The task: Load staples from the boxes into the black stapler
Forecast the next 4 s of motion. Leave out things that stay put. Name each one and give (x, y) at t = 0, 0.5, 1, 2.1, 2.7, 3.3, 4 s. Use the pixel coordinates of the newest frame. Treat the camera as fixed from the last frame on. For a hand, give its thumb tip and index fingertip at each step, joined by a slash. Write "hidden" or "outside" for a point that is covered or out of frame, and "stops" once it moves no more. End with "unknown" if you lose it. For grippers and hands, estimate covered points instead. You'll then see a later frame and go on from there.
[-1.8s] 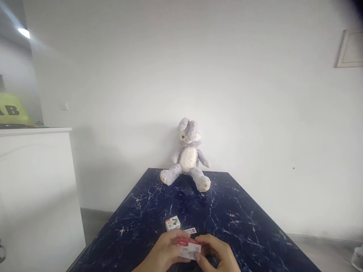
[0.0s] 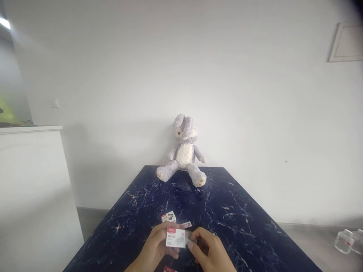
red and white staple box: (176, 237) (175, 232) (177, 221) (175, 239) (180, 247) (181, 244) (174, 238)
silver strip of staples: hidden (191, 241) (208, 220) (199, 232) hidden hidden hidden
left hand: (170, 227)/(179, 227) (169, 221)/(174, 221) (170, 219)/(173, 213) (170, 227)/(180, 229) (176, 238)/(188, 231) (174, 227)/(188, 232) (170, 229)/(180, 221)
right hand: (189, 240)/(192, 245) (193, 245)/(194, 246) (205, 222)/(205, 229) (197, 232)/(203, 241) (187, 243)/(186, 247) (191, 241)/(190, 252) (202, 224)/(201, 227)

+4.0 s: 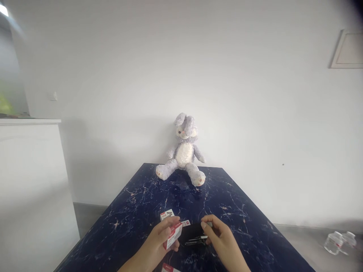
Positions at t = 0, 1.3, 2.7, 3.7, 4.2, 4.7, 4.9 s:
red and white staple box: (174, 236) (174, 241) (169, 253) (164, 259) hidden hidden hidden
left hand: (171, 227)/(179, 220) (170, 232)/(180, 219) (172, 230)/(176, 231) (171, 239)/(179, 232) (172, 252)/(179, 228) (174, 255)/(182, 233) (187, 257)/(188, 236)
right hand: (202, 223)/(200, 226) (209, 229)/(209, 232) (210, 237)/(205, 241) (210, 238)/(206, 239) (212, 235)/(209, 223) unknown

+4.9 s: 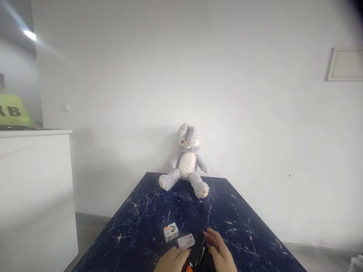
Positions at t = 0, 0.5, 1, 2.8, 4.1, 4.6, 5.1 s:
red and white staple box: hidden hidden hidden (189, 240) (187, 248) (186, 265) (188, 259)
red and white staple box: hidden hidden hidden (197, 243) hidden outside outside
small white box with stapler picture: (171, 232) (184, 231) (191, 226) (191, 226) (191, 226) (191, 226) (184, 223)
left hand: outside/(192, 254) (185, 254)/(196, 250) (197, 207)/(199, 206) (196, 240)/(188, 243) outside/(189, 246) outside/(188, 262) (176, 226)/(179, 226)
right hand: (209, 249)/(205, 232) (205, 225)/(199, 227) (204, 226)/(199, 232) (206, 224)/(200, 236) (209, 222)/(203, 234) (204, 244)/(198, 249) (202, 244)/(196, 249)

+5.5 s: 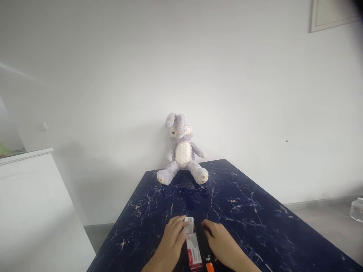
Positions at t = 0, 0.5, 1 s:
black stapler with orange button: (204, 246) (205, 244) (230, 201)
red and white staple box: (193, 250) (195, 253) (225, 208)
red and white staple box: (196, 267) (215, 237) (229, 216)
small white box with stapler picture: (188, 224) (190, 228) (221, 198)
left hand: (185, 229)/(189, 226) outside/(188, 219) (234, 231)/(215, 190)
right hand: (206, 228)/(201, 236) (207, 220)/(203, 231) (230, 199)/(230, 196)

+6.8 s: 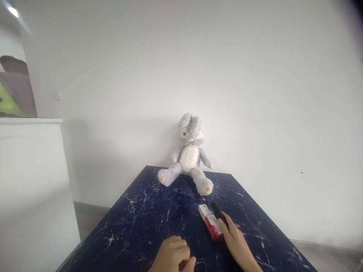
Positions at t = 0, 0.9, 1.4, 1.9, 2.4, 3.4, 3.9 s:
black stapler with orange button: (218, 215) (140, 232) (147, 225) stops
red and white staple box: (214, 225) (141, 227) (141, 225) (140, 225) (137, 223) (130, 217) (120, 211)
red and white staple box: (214, 233) (133, 240) (133, 235) (132, 234) (130, 243) (127, 229) (127, 229)
small white box with stapler picture: (204, 212) (143, 214) (145, 214) stops
left hand: (193, 258)/(181, 266) (142, 257)/(143, 209) (147, 234)/(144, 209) (144, 239)/(143, 208) (141, 234)/(142, 208) (135, 217)/(135, 205) (124, 211)/(121, 203)
right hand: (221, 220)/(219, 212) (157, 218)/(159, 213) (162, 216)/(155, 212) (164, 217)/(157, 210) (166, 218)/(159, 217) (172, 220)/(166, 215) (175, 217)/(171, 218)

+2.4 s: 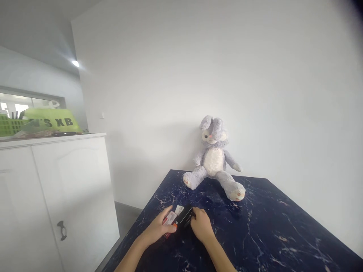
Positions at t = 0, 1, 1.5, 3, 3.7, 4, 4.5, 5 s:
black stapler with orange button: (184, 218) (184, 215) (183, 216) (180, 225) stops
red and white staple box: (170, 218) (163, 212) (154, 206) (166, 206) (177, 212) (177, 213) (181, 216) (181, 217)
red and white staple box: (168, 233) (164, 221) (164, 221) (164, 221) hidden hidden hidden hidden
left hand: (175, 229)/(173, 206) (168, 212)/(167, 202) (158, 206)/(154, 199) (163, 202)/(161, 203) (176, 210)/(176, 213) (175, 210)/(176, 215) (176, 213)/(178, 218) (176, 212)/(176, 221)
right hand: (196, 218)/(189, 216) (203, 220)/(197, 215) (206, 218)/(201, 219) (200, 205)/(202, 203) (191, 213)/(191, 211) stops

